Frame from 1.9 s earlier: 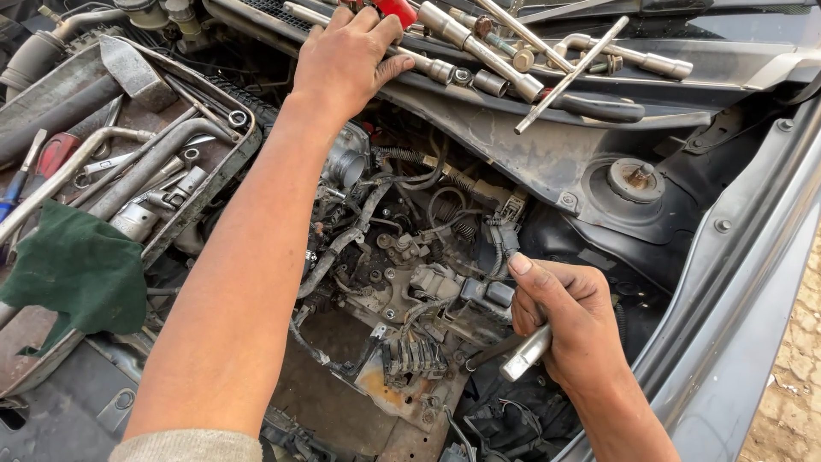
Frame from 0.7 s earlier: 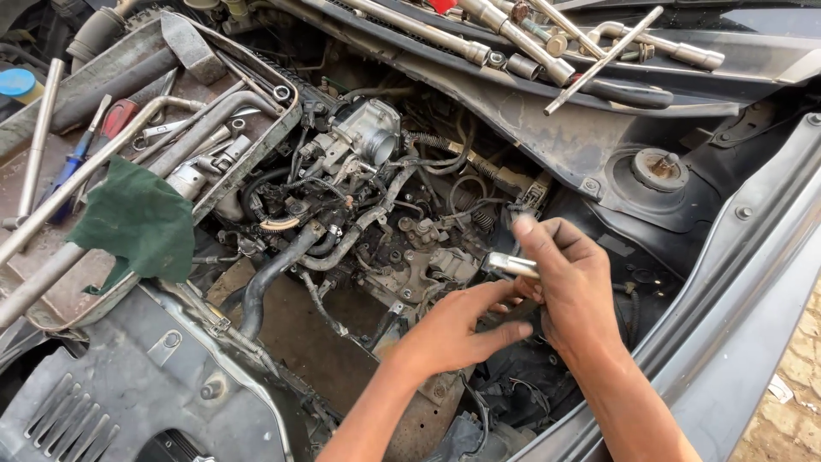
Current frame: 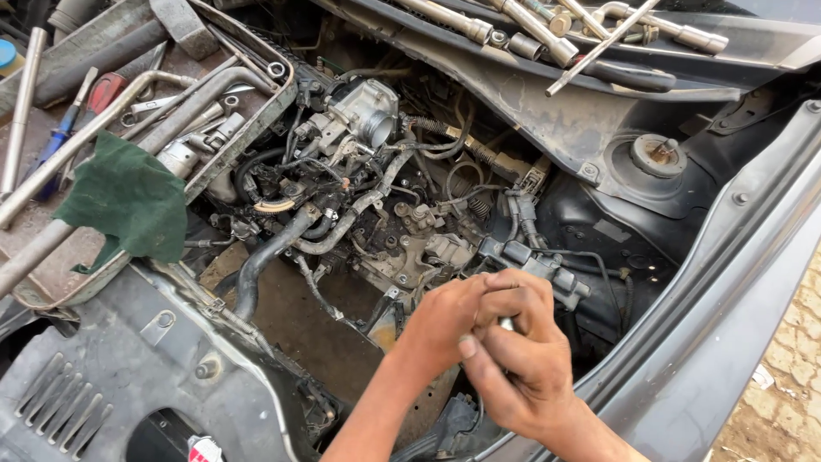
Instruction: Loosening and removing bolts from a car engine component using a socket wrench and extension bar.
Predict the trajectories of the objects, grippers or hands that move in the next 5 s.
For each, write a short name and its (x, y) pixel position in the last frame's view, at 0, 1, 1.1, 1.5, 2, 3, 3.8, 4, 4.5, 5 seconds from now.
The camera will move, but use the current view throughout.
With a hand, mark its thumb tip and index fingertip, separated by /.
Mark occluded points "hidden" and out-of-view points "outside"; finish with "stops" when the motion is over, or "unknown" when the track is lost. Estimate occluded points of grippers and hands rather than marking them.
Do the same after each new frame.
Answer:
L-shaped metal socket wrench: (505, 326) (507, 260) (502, 262) (477, 315) (506, 290) (480, 337) (527, 275) (490, 273) (477, 344) (522, 303)
left hand: (490, 307)/(496, 293) (527, 330)/(541, 306) (531, 330)/(508, 331) (513, 325)/(503, 306) (506, 308)/(500, 277) (500, 325)/(496, 314) (519, 327)/(500, 320) (525, 323)/(501, 332) (486, 333)/(486, 318) (511, 317)/(500, 286)
right hand: (470, 339)/(479, 357) (452, 255)/(497, 266) (440, 288)/(497, 274) (431, 320)/(484, 342) (539, 308)/(519, 318) (464, 341)/(496, 369) (474, 213)/(504, 261) (414, 290)/(474, 296) (442, 351)/(490, 370) (567, 296)/(582, 335)

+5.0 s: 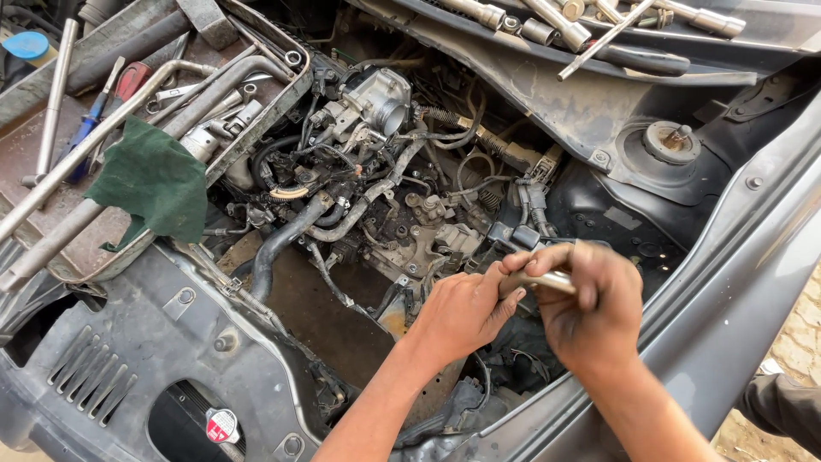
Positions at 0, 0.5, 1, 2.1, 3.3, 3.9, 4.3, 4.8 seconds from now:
L-shaped metal socket wrench: (529, 278) (537, 288) (547, 298) (531, 301) (530, 271) (533, 265) (484, 301) (519, 258)
left hand: (518, 295)/(508, 264) (523, 299)/(498, 315) (531, 296)/(493, 309) (512, 287)/(484, 307) (513, 279)/(486, 303) (530, 307)/(507, 305) (514, 295)/(488, 308) (522, 286)/(488, 300)
right hand: (573, 269)/(587, 308) (452, 248)/(491, 253) (529, 315)/(547, 344) (516, 311)/(542, 348) (523, 291)/(522, 320) (470, 220)/(493, 247) (442, 299)/(467, 326) (604, 241)/(556, 287)

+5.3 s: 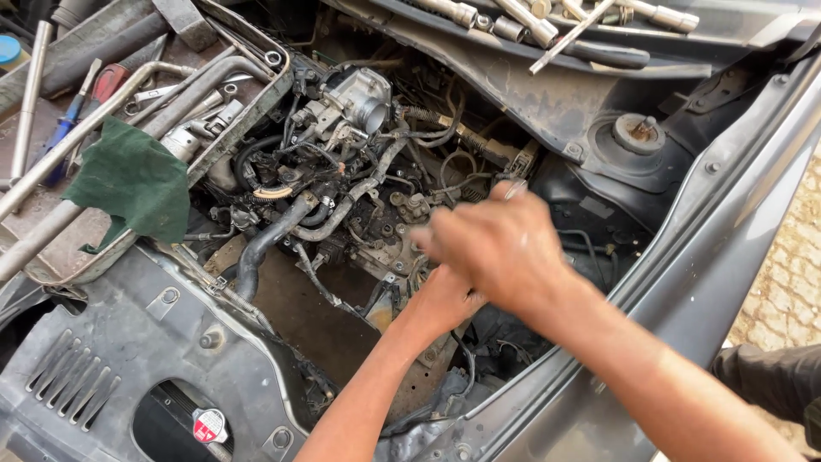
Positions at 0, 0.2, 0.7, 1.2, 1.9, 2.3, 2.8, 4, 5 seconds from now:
L-shaped metal socket wrench: (487, 258) (482, 265) (534, 258) (475, 267) (486, 239) (497, 209) (521, 244) (548, 256) (565, 248)
left hand: (508, 282)/(476, 290) (496, 275)/(475, 289) (518, 291)/(488, 305) (499, 283)/(484, 287) (498, 281)/(491, 277) (477, 287)/(473, 275) (464, 325)/(453, 329) (429, 330)/(445, 341) (450, 349)/(444, 347)
right hand: (417, 228)/(458, 246) (431, 271)/(458, 286) (548, 156)/(522, 190) (432, 275)/(462, 287) (443, 263)/(451, 222) (560, 173)/(510, 185) (466, 233)/(482, 218) (572, 185)/(576, 241) (640, 172)/(621, 230)

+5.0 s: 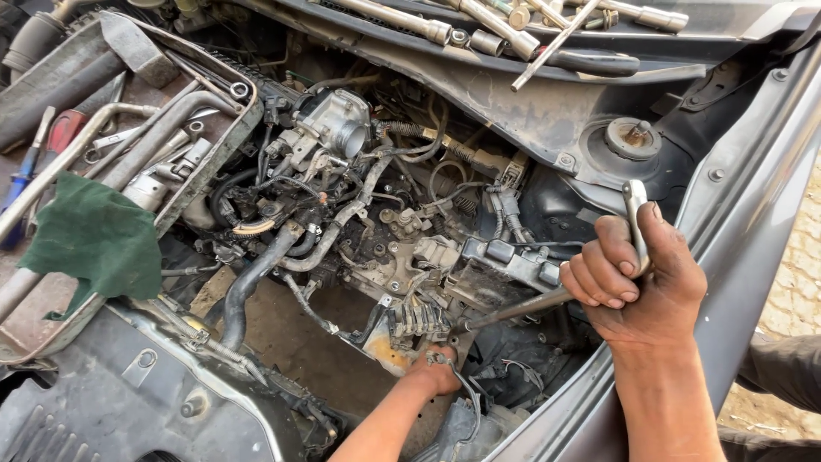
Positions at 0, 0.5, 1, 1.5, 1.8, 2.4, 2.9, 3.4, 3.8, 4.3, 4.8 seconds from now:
L-shaped metal socket wrench: (571, 293) (546, 313) (505, 344) (489, 317) (498, 340) (500, 378) (484, 357) (459, 403) (420, 413) outside hidden
left hand: (455, 376)/(449, 373) (418, 370)/(425, 336) (405, 302)/(401, 313) (418, 297)/(428, 303) (469, 373)/(491, 337) (491, 388)/(484, 393) (499, 401)/(504, 384) (482, 366)/(488, 370) (462, 342)/(464, 351) (484, 385)/(462, 391) (487, 390)/(497, 369)
right hand: (648, 206)/(632, 271) (579, 228)/(579, 294) (512, 280)/(514, 337) (534, 252)/(515, 282) (544, 311)/(533, 327) (545, 379)/(550, 367) (460, 335)/(471, 336) outside/(458, 448) (352, 460)/(430, 452) outside outside/(427, 416)

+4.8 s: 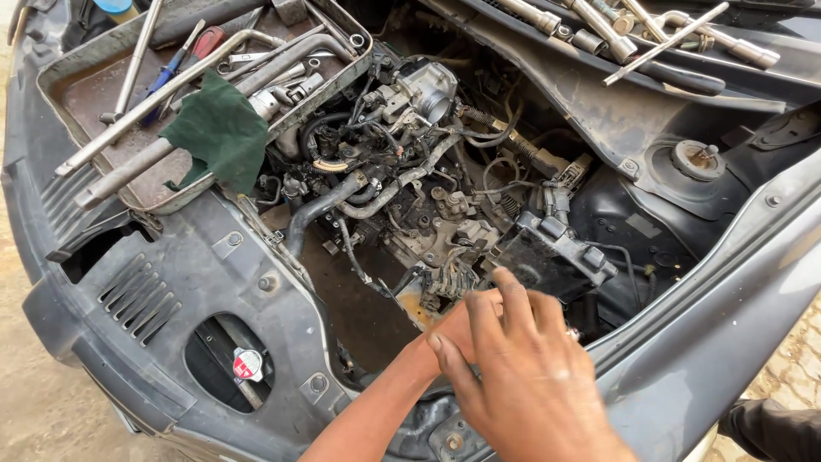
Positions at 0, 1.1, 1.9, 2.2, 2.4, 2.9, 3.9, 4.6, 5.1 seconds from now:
L-shaped metal socket wrench: hidden (514, 298) (480, 312) (463, 296) (459, 332) (455, 329) (524, 317) (444, 262) (450, 297)
left hand: (516, 334)/(528, 322) (522, 308)/(504, 333) (526, 313)/(514, 320) (510, 286)/(496, 294) (532, 288)/(512, 298) (534, 307)/(498, 325) (539, 321)/(511, 341) (548, 318)/(529, 335) (516, 297)/(503, 317)
right hand: (438, 345)/(474, 320) (581, 247)/(571, 263) (445, 340)/(481, 331) (448, 284)/(493, 311) (444, 325)/(474, 322) (429, 328)/(452, 340) (532, 200)/(489, 231) (404, 289)/(459, 286) (427, 309)/(460, 310)

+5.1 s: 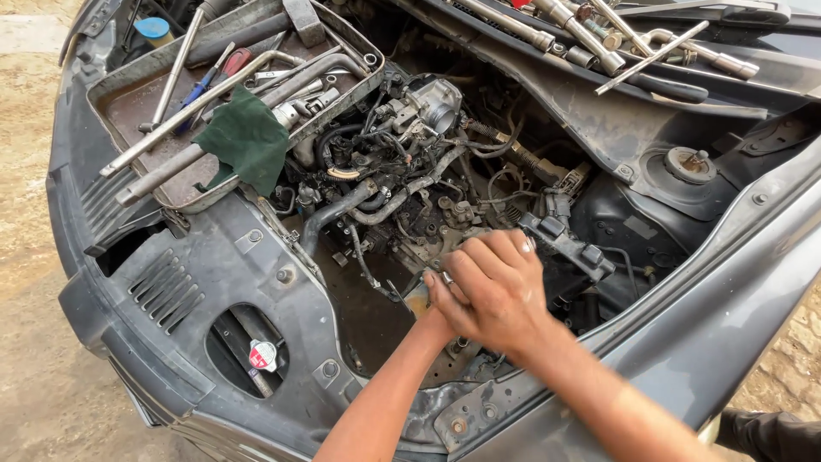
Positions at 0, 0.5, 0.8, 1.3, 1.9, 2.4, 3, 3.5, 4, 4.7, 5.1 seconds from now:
L-shaped metal socket wrench: (448, 278) (518, 300) (499, 269) (503, 301) (476, 325) (513, 289) (516, 300) (519, 309) (516, 287) (501, 313) (491, 329)
left hand: (511, 283)/(499, 303) (497, 286)/(487, 307) (497, 281)/(490, 303) (469, 275)/(502, 279) (500, 311)/(482, 301) (503, 296)/(476, 316) (516, 320)/(488, 341) (509, 323)/(484, 309) (524, 296)/(489, 319) (496, 253)/(497, 296) (514, 283)/(497, 293)
right hand: (424, 281)/(455, 284) (539, 302)/(548, 324) (533, 230)/(530, 279) (420, 320)/(472, 311) (454, 322)/(485, 346) (542, 270)/(527, 300) (427, 292)/(461, 292) (518, 340)/(547, 372) (553, 196)/(552, 238) (416, 278)/(457, 289) (458, 350)/(493, 373)

